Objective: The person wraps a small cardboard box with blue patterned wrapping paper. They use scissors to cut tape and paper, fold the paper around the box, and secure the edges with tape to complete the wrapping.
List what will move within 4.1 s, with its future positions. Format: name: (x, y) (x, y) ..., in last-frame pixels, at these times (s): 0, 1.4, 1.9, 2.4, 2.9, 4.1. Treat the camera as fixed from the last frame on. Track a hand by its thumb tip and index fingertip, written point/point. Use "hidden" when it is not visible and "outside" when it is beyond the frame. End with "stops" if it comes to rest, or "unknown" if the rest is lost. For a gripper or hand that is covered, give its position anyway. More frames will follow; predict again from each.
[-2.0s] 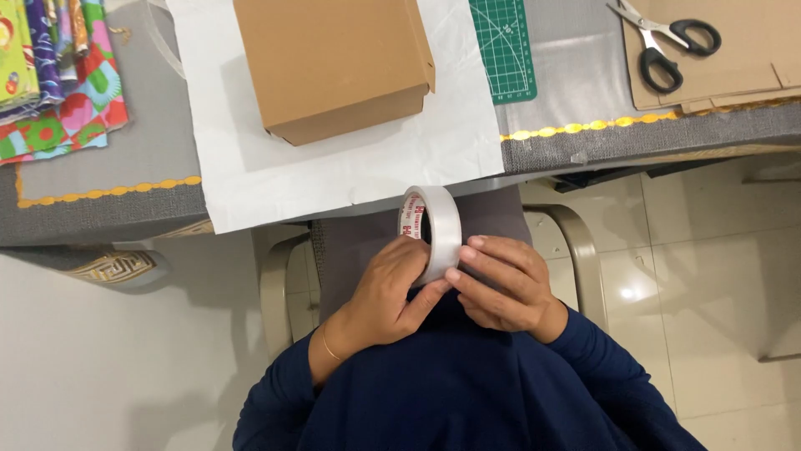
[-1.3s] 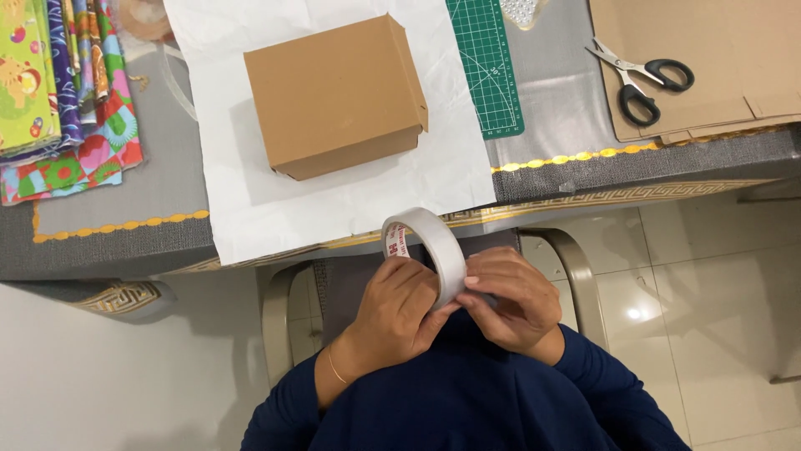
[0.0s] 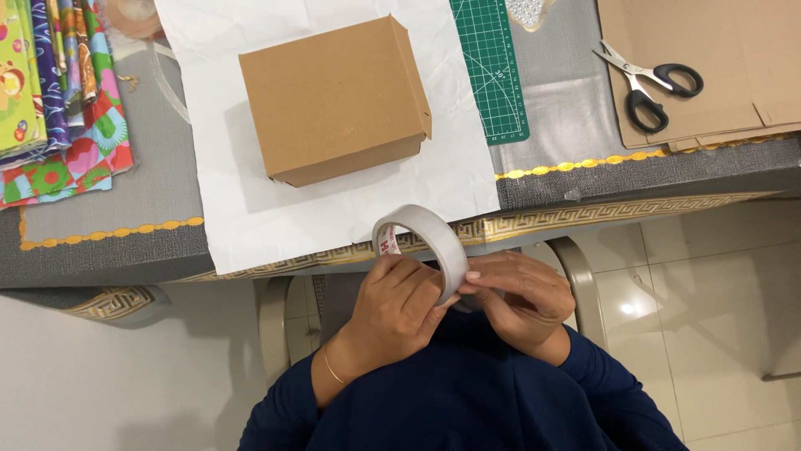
roll of clear tape: (421, 253) (418, 251) (417, 248) (419, 251) (413, 249) (557, 195)
left hand: (455, 295)/(444, 286) (455, 289)/(445, 282) (454, 286)/(444, 277) (453, 286)/(448, 278) (444, 288)/(432, 289) (576, 191)/(568, 152)
right hand: (457, 277)/(465, 276) (459, 276)/(467, 272) (461, 273)/(468, 272) (469, 259)/(472, 260) (476, 276)/(473, 293) (663, 132)/(671, 106)

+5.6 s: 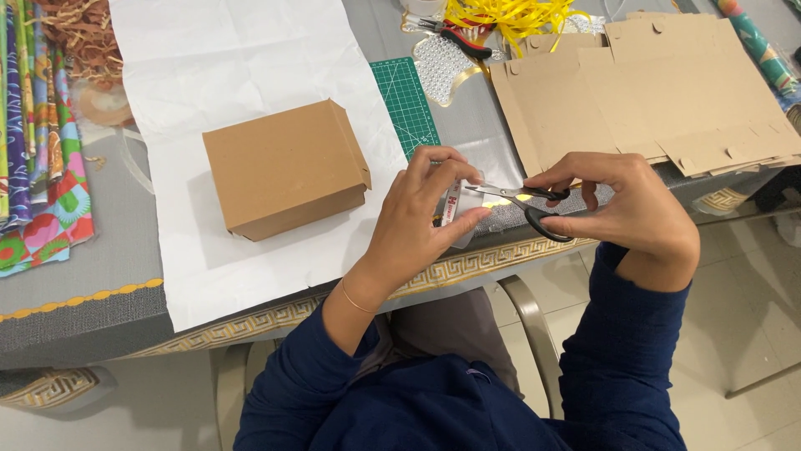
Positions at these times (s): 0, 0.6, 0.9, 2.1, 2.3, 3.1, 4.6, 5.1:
roll of clear tape: (458, 210) (458, 208) (460, 206) (528, 161) (519, 165) stops
black-handled scissors: (523, 200) (519, 201) (551, 149) stops
blue patterned wrapping paper with white back: (263, 140) (263, 140) (263, 140) (263, 140) (263, 140) (263, 140) (221, 119) (208, 120)
piece of clear tape: hidden hidden (473, 167) (390, 233) (389, 234) (392, 226) (333, 126) (325, 139)
left hand: (487, 209)/(477, 183) (486, 210)/(478, 172) (487, 212)/(469, 170) (399, 281)/(383, 239) (407, 280)/(400, 247) (336, 293)/(321, 251) (277, 208)/(262, 215) (283, 206)/(267, 211)
right hand: (541, 221)/(529, 188) (537, 222)/(524, 186) (548, 166)/(562, 151) (486, 173)/(539, 129) (442, 244)/(438, 220) (385, 270)/(389, 225) (357, 179)/(338, 134) (345, 180)/(330, 141)

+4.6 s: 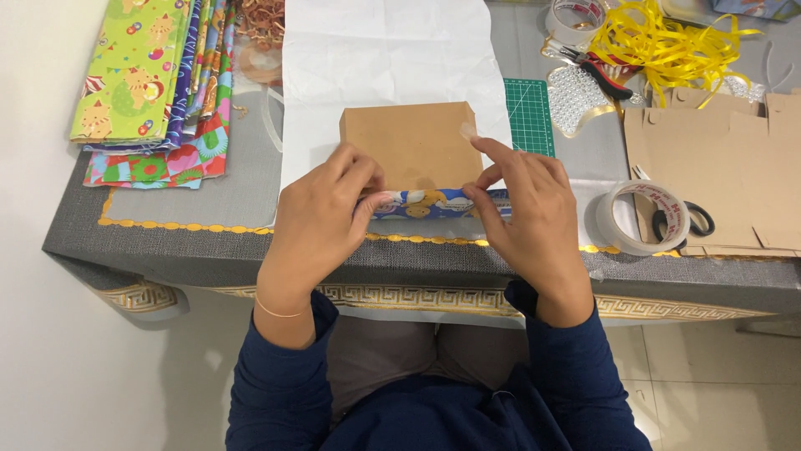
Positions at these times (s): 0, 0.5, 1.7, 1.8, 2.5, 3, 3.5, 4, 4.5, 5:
blue patterned wrapping paper with white back: (396, 100) (386, 99) (395, 98) (395, 97) (408, 100) (413, 67) (401, 77) (388, 43) (420, 185) (423, 179)
piece of clear tape: (468, 130) (461, 140) (418, 179) hidden hidden hidden hidden hidden hidden hidden
left hand: (391, 192)/(377, 195) (397, 191)/(381, 192) (350, 201)/(343, 207) (345, 195)/(338, 204) (428, 244)/(440, 212) (446, 212)/(447, 177) (440, 212)/(442, 175) (430, 208)/(431, 170) (443, 266)/(430, 247) (410, 246)/(418, 221)
right hand: (472, 184)/(473, 139) (464, 182)/(467, 143) (422, 187)/(431, 172) (425, 192)/(439, 134) (461, 112)/(458, 96) (455, 14)/(448, 12) outside outside (487, 253)/(461, 245) (456, 249)/(450, 247)

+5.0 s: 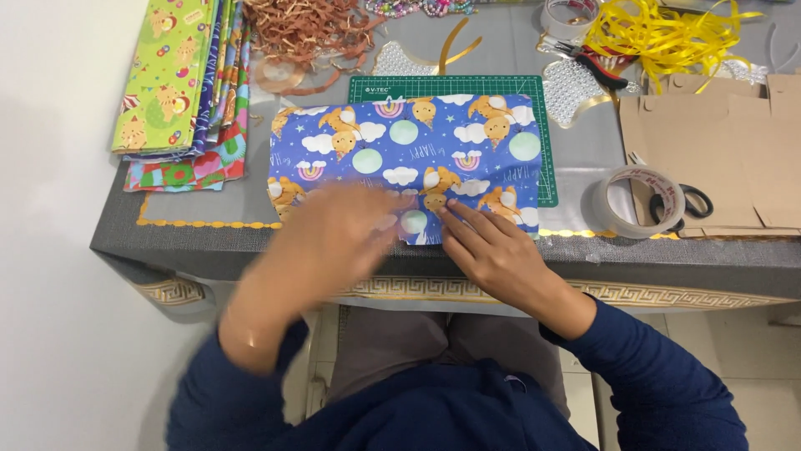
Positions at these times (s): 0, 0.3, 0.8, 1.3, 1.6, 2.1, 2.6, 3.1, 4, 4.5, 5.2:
blue patterned wrapping paper with white back: (407, 165) (422, 174) (419, 152) (401, 35) (462, 151) (464, 157) (464, 165) (464, 162) (466, 157) (488, 156) (500, 171)
left hand: (400, 229)/(408, 207) (404, 107)/(390, 121) (407, 129)/(397, 92) (414, 95)/(412, 68) (459, 279)/(449, 276) (419, 215)/(419, 220) (424, 214)/(424, 210) (418, 203)/(419, 188) (450, 206)/(466, 189) (457, 205)/(470, 189) (460, 244)/(478, 237)
right hand: (450, 235)/(444, 233) (451, 233)/(449, 232) (479, 205)/(462, 198) (501, 159)/(555, 78) (482, 190)/(483, 192) (496, 213)/(494, 220) (509, 206)/(497, 212) (500, 201)/(501, 192) (586, 272)/(582, 271) (644, 270)/(642, 269) (680, 246)/(674, 231)

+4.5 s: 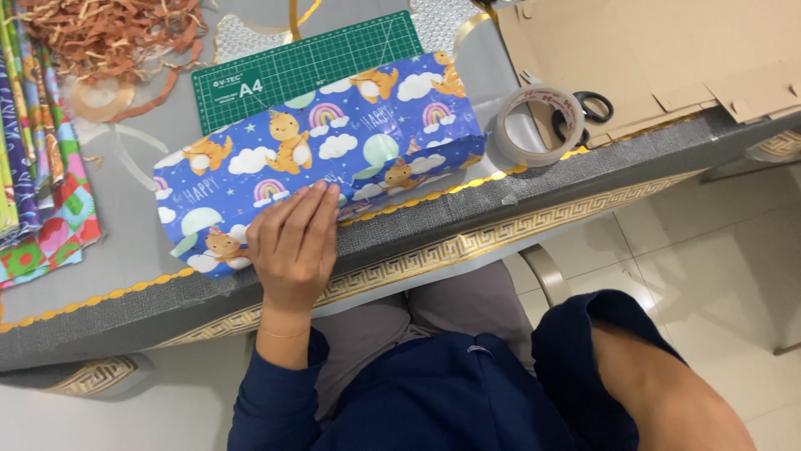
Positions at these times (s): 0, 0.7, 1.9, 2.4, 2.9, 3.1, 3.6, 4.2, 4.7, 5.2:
roll of clear tape: (538, 127) (538, 127) (394, 249) (405, 280) (433, 287) (434, 302) (437, 291) (526, 169) (523, 173) (525, 182)
black-handled scissors: (572, 108) (572, 108) (572, 108) (572, 108) (572, 108) (572, 108) (572, 108) (560, 112) (634, 135) (596, 165)
blue patterned wrapping paper with white back: (323, 160) (333, 177) (306, 188) stops
left hand: (334, 207)/(339, 189) (349, 249)/(362, 239) (426, 301)/(410, 300) (435, 324)/(385, 272) (436, 319)/(435, 274) (440, 307)/(438, 263) (447, 301)/(457, 270) (543, 181)/(540, 114) (538, 187)/(545, 127) (539, 193)/(552, 132)
right hand: (525, 231)/(523, 229) (568, 179)/(557, 167) (439, 299)/(434, 245) (439, 284)/(436, 294) (455, 279)/(456, 281) (455, 298)/(458, 303) (464, 255)/(570, 212) (575, 128)/(583, 111) (652, 169)/(635, 117) (636, 186)/(603, 147)

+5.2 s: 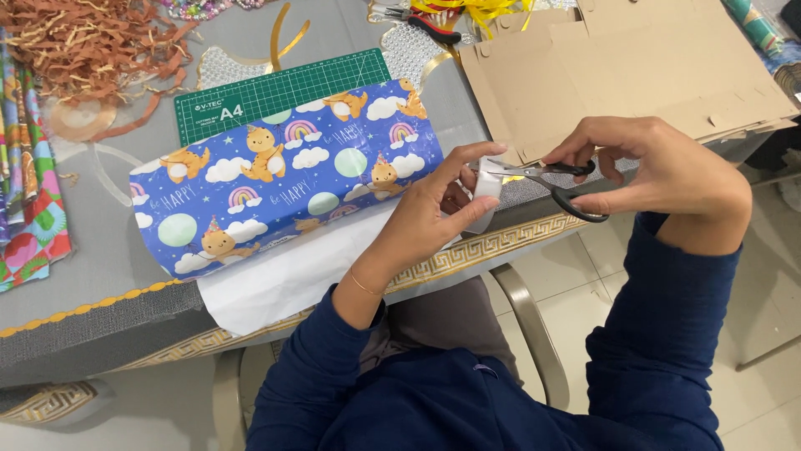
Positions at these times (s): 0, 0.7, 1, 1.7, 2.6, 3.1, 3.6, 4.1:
roll of clear tape: (483, 193) (479, 196) (478, 197) (489, 157) (486, 150) stops
black-handled scissors: (543, 179) (562, 138) (533, 136) hidden (521, 129) stops
blue patterned wrapping paper with white back: (288, 194) (288, 194) (288, 194) (288, 194) (310, 180) (297, 160) (291, 167) (285, 176)
piece of clear tape: hidden (474, 113) (462, 115) (374, 213) (384, 242) (358, 127) (341, 99) (331, 99)
left hand: (494, 201)/(502, 149) (492, 207)/(470, 114) (488, 208)/(459, 118) (399, 289)/(375, 216) (314, 280)/(320, 259) (272, 218)/(261, 211) (255, 197)/(264, 190) (328, 227)/(343, 189)
right hand: (577, 196)/(549, 164) (575, 162)/(566, 123) (551, 142)/(544, 132) (468, 178)/(499, 106) (395, 272)/(371, 245) (376, 176)/(359, 137) (367, 161)/(343, 103) (358, 162)/(334, 105)

